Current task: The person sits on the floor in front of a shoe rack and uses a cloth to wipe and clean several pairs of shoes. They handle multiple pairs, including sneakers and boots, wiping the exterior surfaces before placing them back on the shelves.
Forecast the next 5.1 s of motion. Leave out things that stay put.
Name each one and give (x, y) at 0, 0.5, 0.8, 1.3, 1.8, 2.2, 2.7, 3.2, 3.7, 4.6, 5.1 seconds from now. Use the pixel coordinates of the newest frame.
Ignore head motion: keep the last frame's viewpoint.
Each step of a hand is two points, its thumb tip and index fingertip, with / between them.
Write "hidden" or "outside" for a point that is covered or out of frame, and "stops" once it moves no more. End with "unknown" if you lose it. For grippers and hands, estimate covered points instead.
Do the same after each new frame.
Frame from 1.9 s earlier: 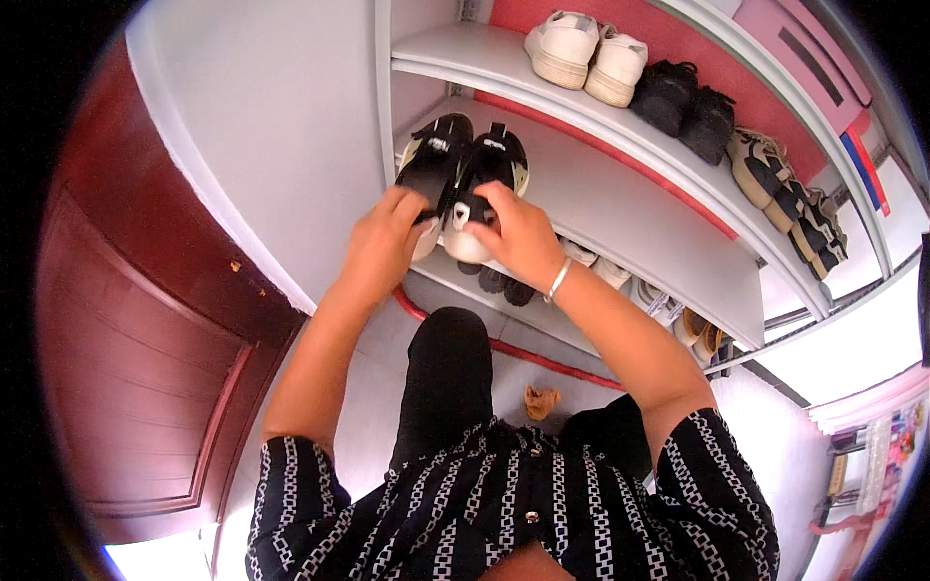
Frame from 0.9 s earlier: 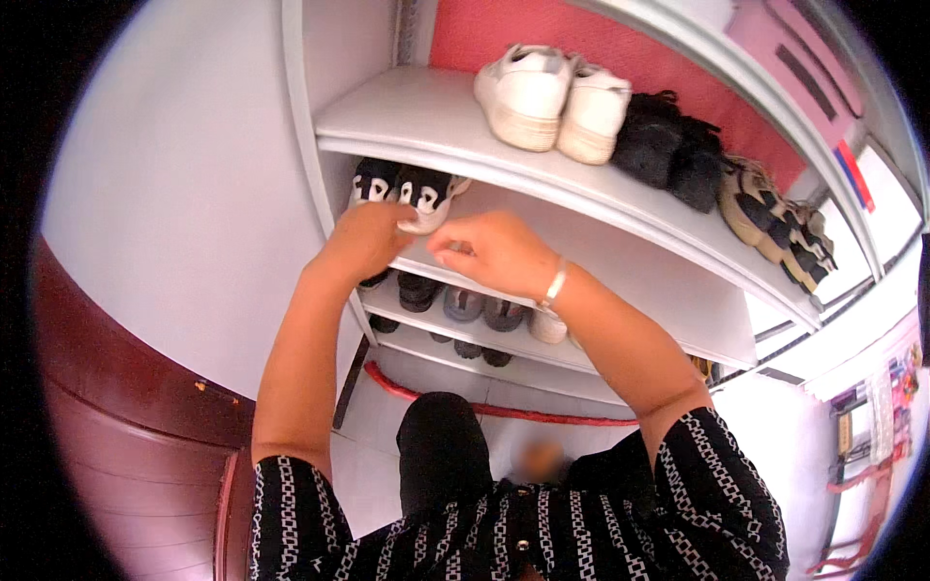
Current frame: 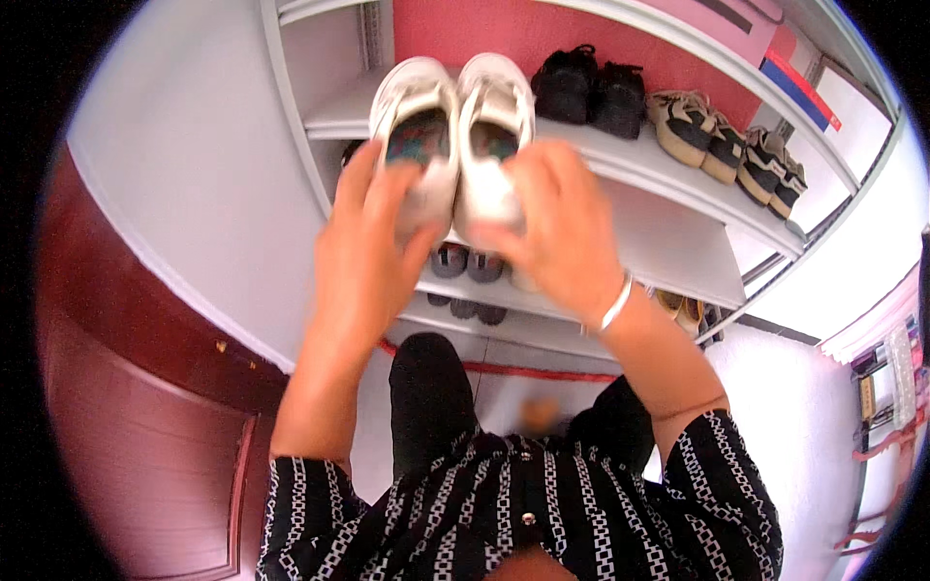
pair of white sneakers: (455, 145) (465, 225) (463, 182) (471, 182) stops
pair of black sneakers: (590, 92) (590, 92) (590, 92) (590, 92) (586, 88) (589, 214) (584, 231) (565, 206) (589, 207) stops
pair of beige and black sneakers: (697, 134) (697, 134) (697, 134) (697, 134) (697, 134) (697, 134) (697, 134) (697, 134) (697, 134) (753, 305) (673, 237)
left hand: (426, 221)/(410, 171) (440, 276)/(429, 241) (449, 199)/(442, 168) (469, 206)/(467, 175) (561, 105)/(557, 65) (522, 317)/(535, 292) (552, 276)/(558, 252) (542, 208)/(548, 184) (645, 192)/(655, 148) (701, 359)/(719, 338) (648, 260)/(655, 237)
right hand: (494, 229)/(515, 173) (479, 280)/(494, 246) (475, 201)/(490, 170) (493, 216)/(498, 179) (600, 117)/(623, 84) (608, 321)/(644, 281) (592, 291)/(621, 258) (572, 227)/(594, 197) (686, 204)/(702, 176) (736, 370)/(778, 354) (674, 272)/(703, 250)

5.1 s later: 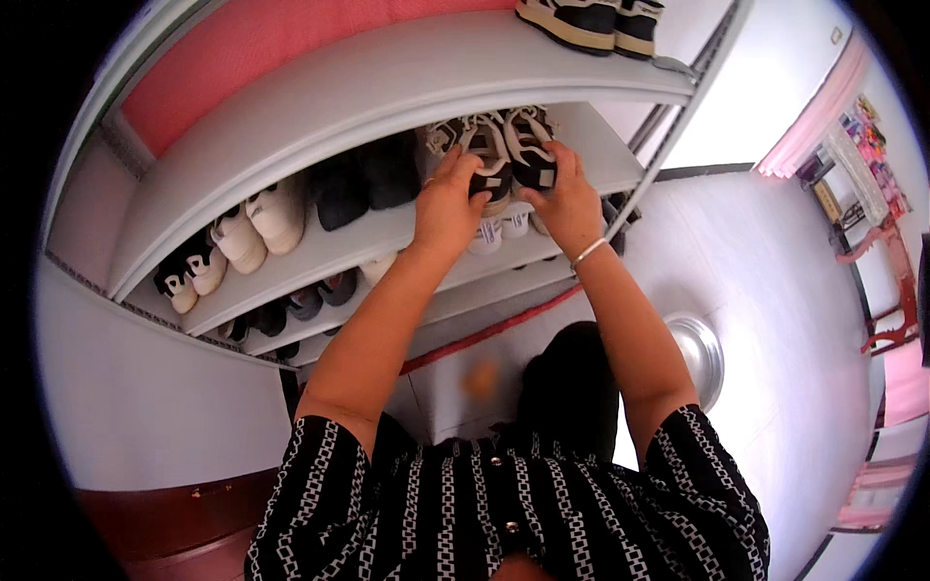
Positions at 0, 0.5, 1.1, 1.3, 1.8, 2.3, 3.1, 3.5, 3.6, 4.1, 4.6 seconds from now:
pair of black and grey sneakers with heel lettering: (593, 25) (593, 25) (603, 11) (627, 14) (662, 251) (602, 132) hidden hidden hidden (577, 146) (577, 146)
yellow cloth: (481, 381) (481, 381) (481, 381) (481, 381) (481, 381) (481, 381) (481, 381) (490, 386) (482, 391) (440, 306) (537, 55)
left hand: (486, 195)/(478, 165) (475, 179)/(464, 127) (590, 28)/outside (596, 47)/outside (625, 320)/(628, 283) (583, 156)/(581, 122) (461, 350)/(457, 340) (460, 416)/(455, 407) (458, 407)/(449, 388) (409, 310)/(398, 277) (467, 91)/(474, 54)
right hand: (527, 192)/(552, 147) (527, 164)/(535, 122) (625, 29)/(650, 3) (653, 49)/(686, 23) (681, 303)/(715, 279) (612, 146)/(631, 123) (520, 311)/(519, 312) (484, 391)/(490, 389) (485, 393)/(491, 392) (492, 259)/(493, 234) (560, 35)/(568, 27)

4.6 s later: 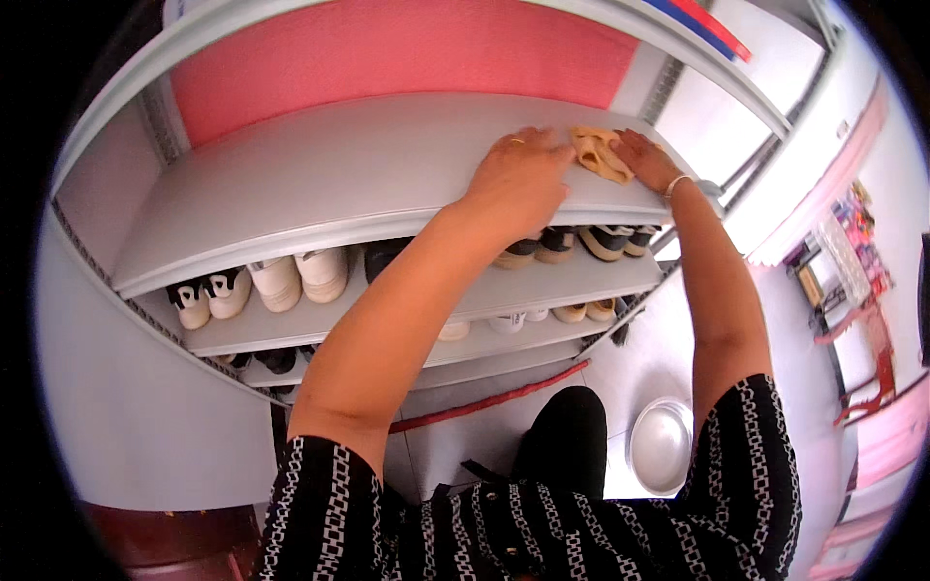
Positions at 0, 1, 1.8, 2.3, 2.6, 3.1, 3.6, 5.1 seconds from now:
yellow cloth: (600, 153) (578, 141) (164, 244) (451, 168) (336, 349) (443, 513) (478, 551) (343, 358)
left hand: (570, 191)/(581, 160) (217, 173)/(205, 155) (169, 183)/(157, 157) (183, 176)/(179, 156) unknown
right hand: (626, 141)/(630, 131) (596, 145)/(600, 137) (199, 229)/(197, 203) (495, 161)/(500, 139) (381, 302)/(389, 276) (485, 547)/(488, 542) (477, 574)/(465, 575) (350, 353)/(351, 340)

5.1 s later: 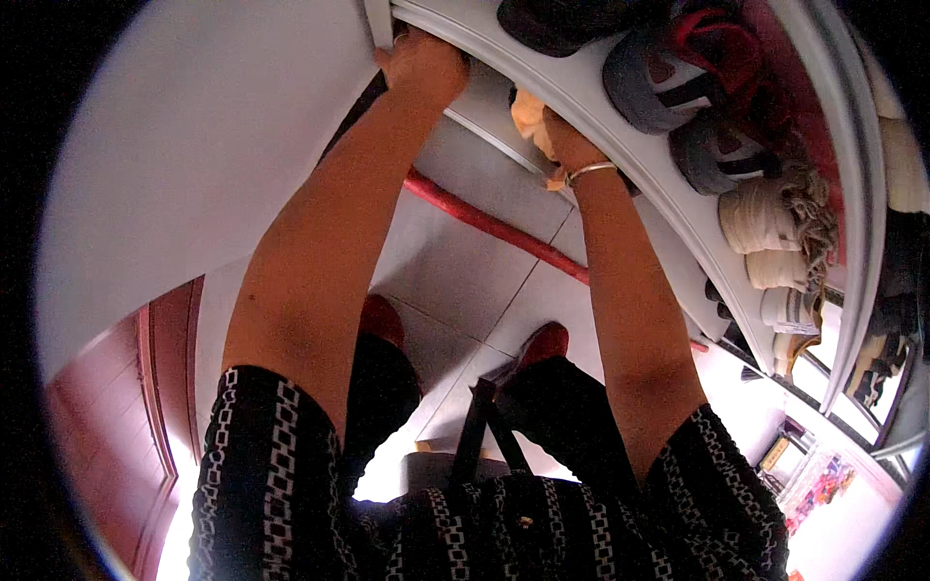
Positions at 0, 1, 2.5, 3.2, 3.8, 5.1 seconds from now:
yellow cloth: (533, 125) (481, 424) (536, 359) (651, 339) (679, 282) (697, 308)
pair of black ankle boots: hidden (474, 359) (473, 388) stops
black shoe with pink laces: outside outside (491, 361) (451, 268) stops
black shoe with pink laces: (604, 343) (604, 343) (578, 329) (568, 374) stops
left hand: (451, 63)/(438, 24) (453, 392)/(443, 372) (445, 298)/(423, 291) (540, 311)/(546, 276) (690, 233)/(709, 220) (621, 339)/(626, 326)
right hand: (536, 120)/(548, 102) (473, 404)/(482, 382) (575, 349)/(579, 346) (661, 341)/(668, 323) (696, 265)/(699, 257) (721, 288)/(733, 280)

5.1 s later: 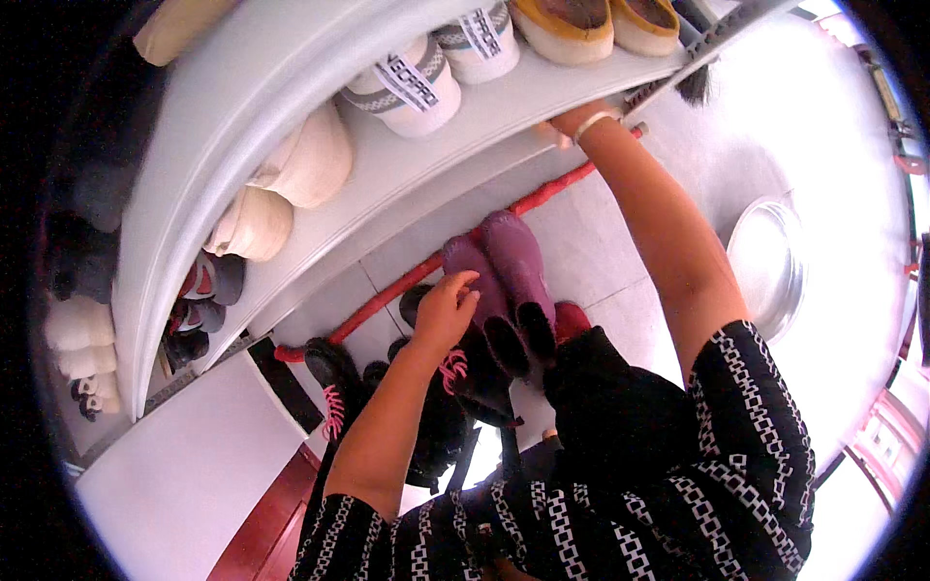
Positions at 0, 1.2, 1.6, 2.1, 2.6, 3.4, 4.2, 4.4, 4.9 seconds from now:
yellow cloth: (554, 135) (660, 447) outside (221, 482) (111, 436) (203, 549) (234, 534) (258, 546) (344, 578)
grey ankle boot: hidden outside (267, 558) (329, 575) outside (325, 571) (244, 556) (217, 530) outside
left hand: (477, 291)/(475, 272) (485, 340)/(522, 303) (292, 523)/(265, 436) (332, 517)/(268, 454) (281, 547)/(282, 477) (295, 500)/(321, 452) (224, 497)/(218, 466) (239, 489)/(236, 441) (253, 505)/(297, 498)
right hand: (537, 89)/(541, 61) (728, 421)/(743, 380) unknown

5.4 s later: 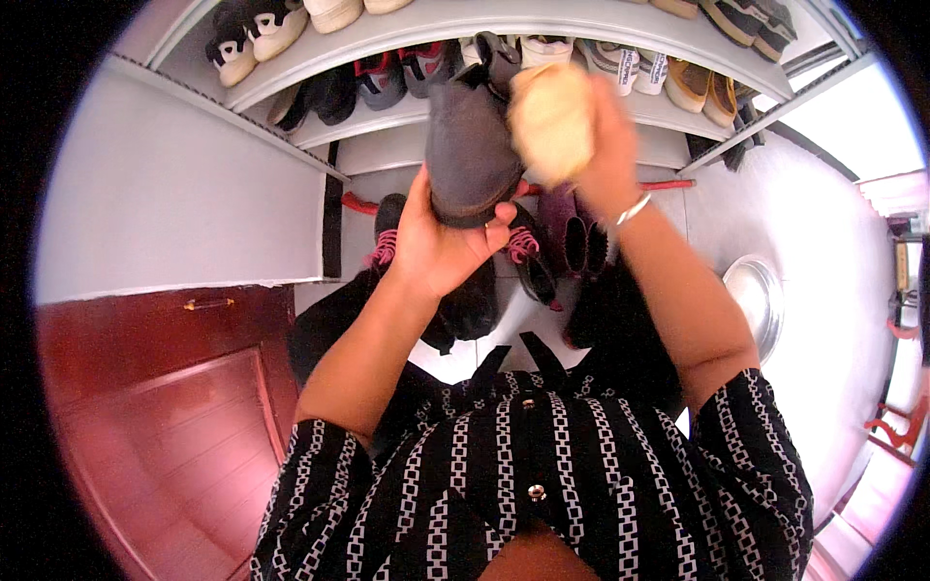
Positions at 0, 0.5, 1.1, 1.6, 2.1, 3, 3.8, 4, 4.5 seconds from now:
yellow cloth: (551, 122) (602, 166) (647, 186) (645, 275) (661, 183) (518, 86) (485, 110) (472, 215) (441, 245)
grey ankle boot: (471, 138) (567, 203) (656, 207) (626, 193) stops
grey ankle boot: (648, 220) (648, 220) hidden hidden (642, 232) (544, 221) (434, 174) (427, 171) (437, 148)
left hand: (435, 155)/(500, 146) (492, 192)/(493, 181) (567, 231)/(565, 227) (531, 233)/(537, 230) (540, 205)/(554, 212) (488, 221)/(505, 206) (411, 199)/(459, 178) (404, 195)/(453, 166) (466, 211)/(463, 192)
right hand: (528, 148)/(533, 112) (600, 117)/(597, 109) (645, 184)/(656, 185) (642, 289)/(647, 286) (672, 196)/(674, 193) (525, 108)/(516, 92) (496, 171)/(489, 141) (488, 216)/(476, 187) (438, 286)/(420, 268)

